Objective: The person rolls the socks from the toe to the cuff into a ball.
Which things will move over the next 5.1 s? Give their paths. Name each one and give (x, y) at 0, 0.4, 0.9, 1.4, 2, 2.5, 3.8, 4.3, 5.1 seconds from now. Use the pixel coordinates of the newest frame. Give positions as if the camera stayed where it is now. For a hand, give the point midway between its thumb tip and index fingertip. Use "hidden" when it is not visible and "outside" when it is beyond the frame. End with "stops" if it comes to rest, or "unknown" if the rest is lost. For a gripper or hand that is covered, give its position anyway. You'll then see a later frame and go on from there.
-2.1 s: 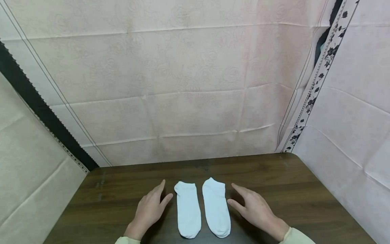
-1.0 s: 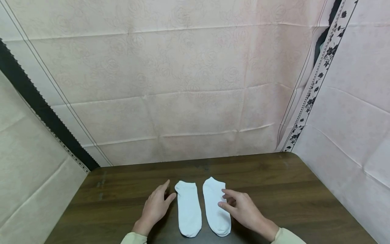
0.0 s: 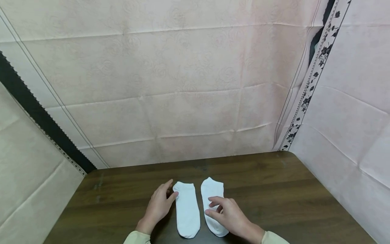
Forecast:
white ankle sock: (187, 209) (187, 209) (187, 209) (187, 209) (187, 210) (187, 210) (191, 209) (196, 207) (205, 205)
left hand: (173, 186) (174, 186) (176, 185) (176, 187) (177, 189) (178, 188) (179, 184) (184, 181) (194, 180)
right hand: (204, 206) (200, 208) (196, 214) (195, 218) (195, 221) (196, 223) (199, 219) (205, 217) (213, 215)

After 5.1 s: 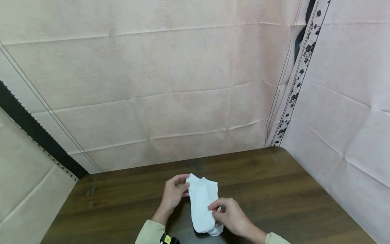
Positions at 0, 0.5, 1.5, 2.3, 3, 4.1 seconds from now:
white ankle sock: (200, 203) (205, 203) (209, 202) stops
left hand: (188, 179) (194, 180) (200, 183) (197, 187) (205, 212) (211, 234)
right hand: (208, 213) (213, 211) (217, 210) (218, 213) (217, 216) (216, 233)

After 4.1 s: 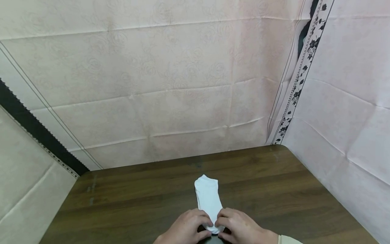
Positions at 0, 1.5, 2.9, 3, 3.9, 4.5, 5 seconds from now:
right hand: (216, 232) (214, 226) (212, 225) stops

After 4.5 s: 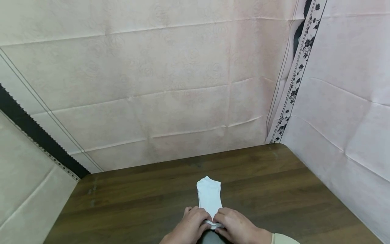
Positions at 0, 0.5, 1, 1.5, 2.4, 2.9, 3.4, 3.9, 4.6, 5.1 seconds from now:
white ankle sock: (214, 226) (209, 225) (212, 226) (211, 224) (213, 225) (211, 224) (211, 222) stops
right hand: (213, 228) (212, 226) (213, 225) (211, 226) (212, 224) (212, 221) (212, 222) (214, 224) (212, 220) (212, 218)

